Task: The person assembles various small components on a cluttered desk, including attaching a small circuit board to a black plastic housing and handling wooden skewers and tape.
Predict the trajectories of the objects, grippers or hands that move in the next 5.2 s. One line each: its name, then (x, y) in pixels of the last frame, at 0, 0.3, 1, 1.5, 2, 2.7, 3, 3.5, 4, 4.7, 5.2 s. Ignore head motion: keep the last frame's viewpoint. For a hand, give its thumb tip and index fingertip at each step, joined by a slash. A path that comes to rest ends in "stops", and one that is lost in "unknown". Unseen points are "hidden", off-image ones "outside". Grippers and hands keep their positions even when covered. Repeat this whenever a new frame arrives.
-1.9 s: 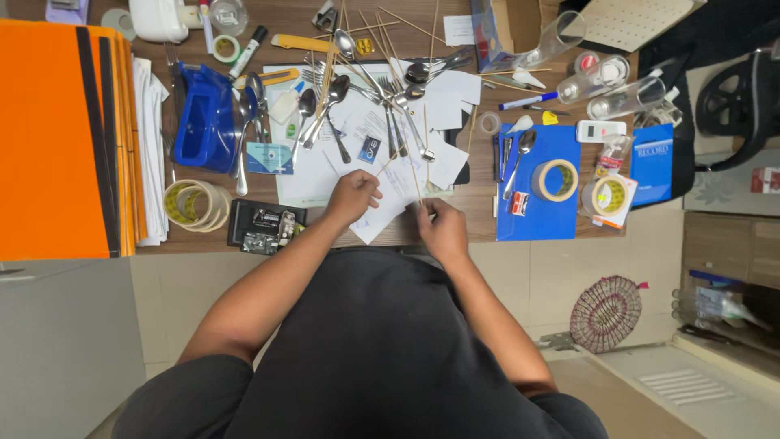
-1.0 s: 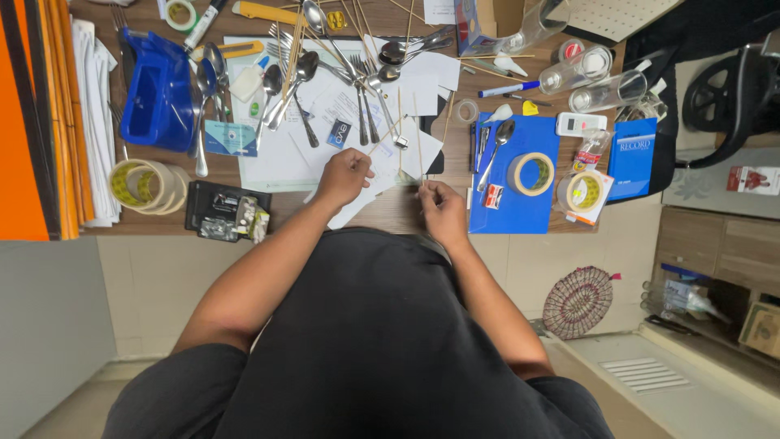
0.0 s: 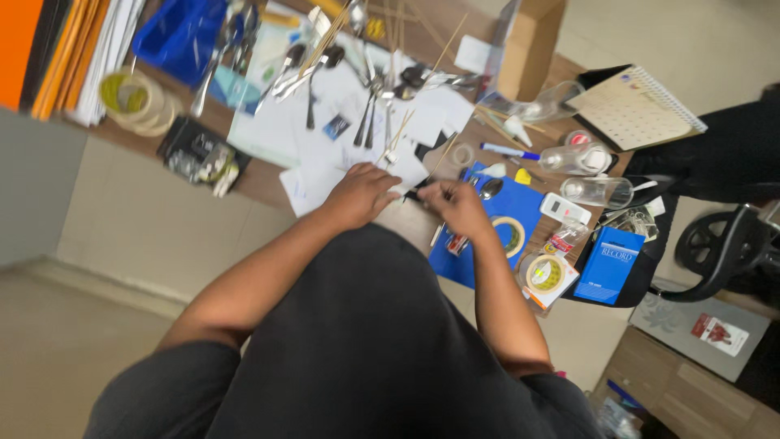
left hand: (394, 194)/(396, 180) (390, 195)/(394, 191) (343, 184)/(343, 183) (327, 170)/(340, 162) (339, 198)/(348, 186) (365, 193)/(372, 183) (384, 166)/(383, 151) (382, 156)/(380, 152) (329, 198)/(331, 187) (208, 169)/(208, 158) (207, 191)/(204, 134)
right hand: (427, 196)/(423, 199) (419, 182)/(418, 191) (381, 177)/(381, 178) (352, 159)/(355, 164) (363, 185)/(366, 192) (435, 214)/(439, 218) (443, 226)/(451, 228) (432, 213)/(441, 217) (330, 203)/(342, 196) (258, 186)/(263, 184) (270, 196)/(278, 195)

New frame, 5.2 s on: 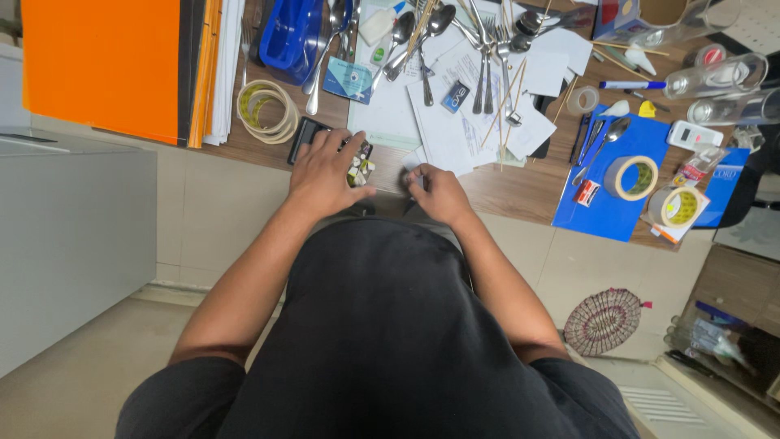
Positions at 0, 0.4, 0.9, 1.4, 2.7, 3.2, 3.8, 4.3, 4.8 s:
black desk organizer with clips: (331, 150) (355, 167) (361, 172) (344, 171) (330, 171) (326, 170) (323, 170) stops
stack of masking tape rolls: (268, 111) (268, 111) (268, 111) (268, 111) (257, 144) (260, 154) stops
left hand: (366, 191)/(359, 135) (340, 176)/(355, 135) (338, 163)/(347, 144) (319, 181)/(328, 145) (254, 174)/(254, 117) (254, 178)/(254, 128) (253, 180)/(255, 132) (266, 184)/(255, 128) (258, 184)/(258, 132)
right hand: (410, 185)/(413, 182) (418, 197)/(418, 190) (384, 206)/(392, 194) (354, 205)/(371, 155) (349, 206)/(361, 150) (349, 203)/(359, 147) stops

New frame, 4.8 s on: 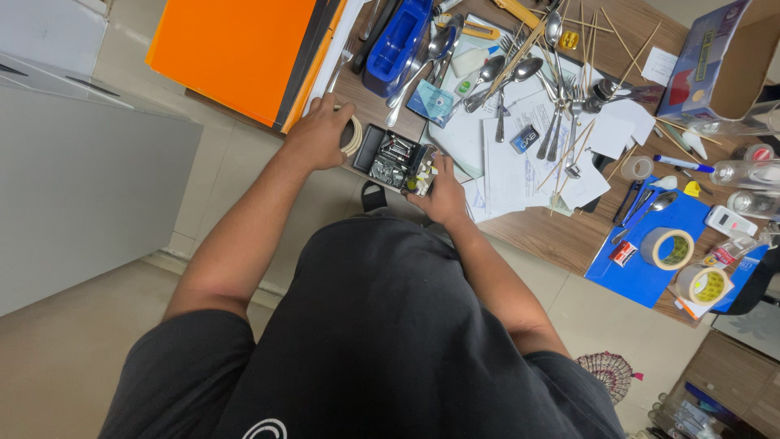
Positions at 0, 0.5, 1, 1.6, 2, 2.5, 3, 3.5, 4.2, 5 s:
black desk organizer with clips: (394, 161) (395, 162) (395, 139) stops
stack of masking tape rolls: (339, 132) (342, 132) (328, 104) stops
wooden skewer: (567, 167) (567, 167) (567, 167) (567, 167) (567, 167) (577, 137) (547, 161) (508, 206) (515, 194) (511, 195)
wooden skewer: (564, 157) hidden hidden hidden hidden (567, 133) (521, 155) (500, 189) (503, 189) (492, 191)
left hand: (335, 158)/(351, 110) (342, 158)/(357, 108) (418, 114)/(421, 84) (525, 176)/(531, 158) (518, 190)/(514, 174) (510, 201)/(504, 188) (519, 173)/(514, 153) (517, 195)/(514, 202) (517, 194)/(512, 203) (518, 192)/(512, 192)
right hand: (406, 197)/(437, 149) (407, 197)/(438, 147) (456, 203)/(459, 196) (544, 173)/(552, 183) (542, 164)/(551, 171) (555, 166)/(552, 168) (524, 175)/(527, 179) (498, 222)/(493, 220) (501, 211)/(494, 211) (512, 214)/(501, 213)

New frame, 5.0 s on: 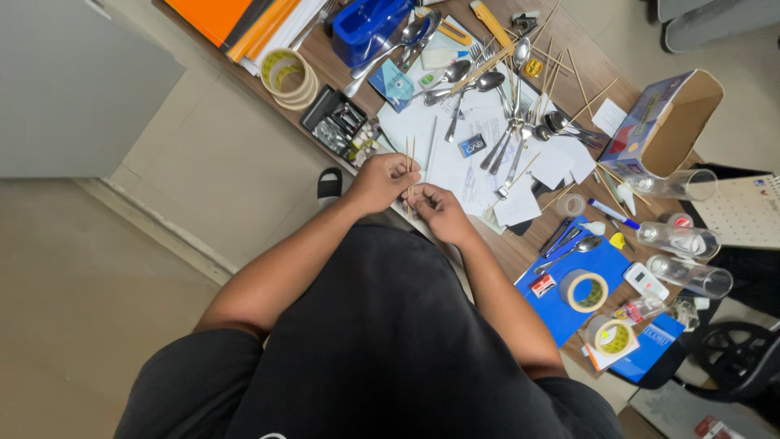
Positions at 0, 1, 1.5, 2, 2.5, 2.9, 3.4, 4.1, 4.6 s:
wooden skewer: (412, 179) (504, 210) (598, 269) (755, 325) (746, 301) (746, 301) (746, 301) (757, 306) (733, 350)
wooden skewer: (407, 177) (493, 207) (575, 265) (635, 265) (663, 280) (669, 304) (761, 331) (742, 314) (705, 342)
left hand: (417, 176)/(414, 177) (482, 208)/(484, 206) (569, 274)/(569, 270) (632, 271)/(632, 265) (646, 289)/(645, 283) (671, 310)/(676, 306) (643, 286)/(637, 281) (619, 292)/(608, 290) (662, 281)/(656, 288)
right hand: (413, 201)/(404, 198) (493, 217)/(493, 210) (588, 279)/(587, 275) (770, 340)/(768, 343) (661, 295)/(661, 289) (670, 304)/(671, 304) (758, 326)/(756, 330) (756, 308)/(744, 304) (757, 367)/(743, 354)

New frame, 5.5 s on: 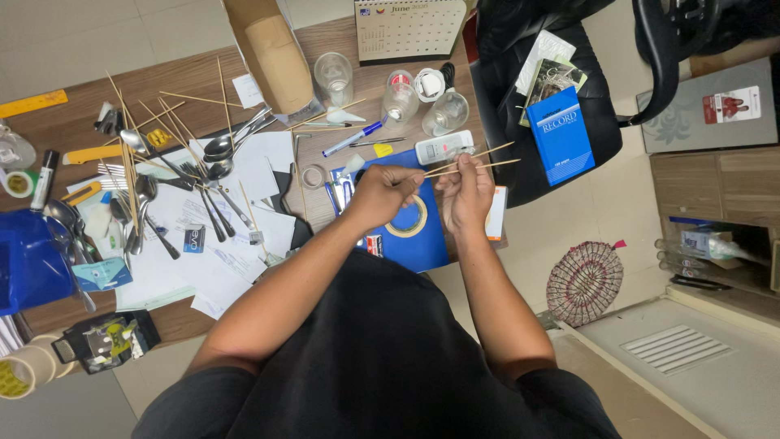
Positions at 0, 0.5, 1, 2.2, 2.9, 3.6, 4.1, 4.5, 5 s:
wooden skewer: (469, 159) (438, 168) hidden (430, 104) (430, 104) (430, 104) hidden hidden hidden
wooden skewer: (472, 168) (445, 173) hidden (434, 134) (434, 134) (434, 134) hidden hidden hidden
wooden skewer: (301, 185) (301, 185) hidden (297, 164) (244, 263) (303, 243) (482, 126) (491, 86) (432, 133)
left hand: (418, 181)/(424, 180) (392, 163)/(396, 160) (408, 177)/(405, 165) (310, 187)/(301, 191) (268, 240)/(264, 241) (312, 260)/(305, 260) (399, 215)/(387, 217) (409, 222)/(395, 220) (398, 231)/(388, 231)
right hand: (468, 158)/(461, 163) (442, 156)/(431, 167) (421, 167)/(420, 157) (427, 188)/(445, 193) (306, 253)/(307, 226) (321, 249)/(322, 238) (485, 128)/(486, 127) (491, 83)/(490, 84) (463, 111)/(465, 109)

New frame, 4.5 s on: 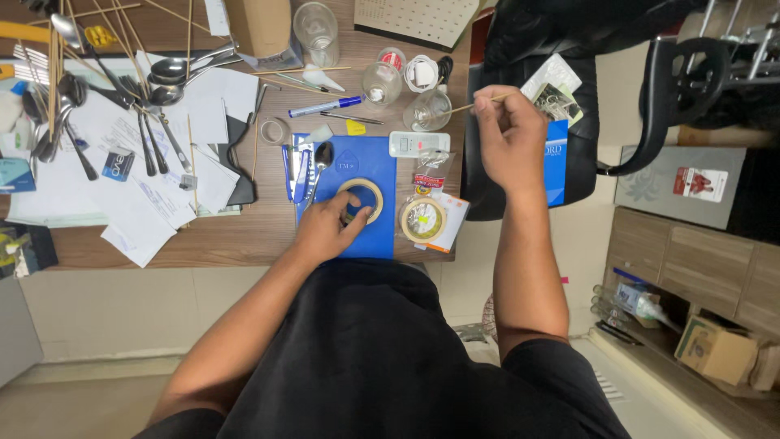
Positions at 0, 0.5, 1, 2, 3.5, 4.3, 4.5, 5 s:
clear drinking glass: (428, 112) (428, 112) (428, 112) (428, 112) (428, 112) (398, 124) (394, 126) (388, 136)
wooden skewer: (469, 106) (396, 138) (321, 146) (321, 146) hidden hidden hidden hidden
wooden skewer: (256, 140) (256, 140) (256, 140) (290, 118) (472, 138) hidden hidden hidden
left hand: (367, 213)/(355, 207) (355, 219)/(345, 215) (252, 188)/(253, 187) (268, 158)/(264, 147) (373, 159)/(373, 161) (380, 145)/(377, 130) (388, 157)/(385, 135) (375, 167)/(381, 152)
right hand: (479, 98)/(478, 98) (445, 118)/(448, 117) (378, 186)/(396, 187) (281, 234)/(290, 230) (500, 160)/(489, 158) (391, 145)/(424, 94) (390, 141)/(395, 101) (385, 153)/(380, 123)

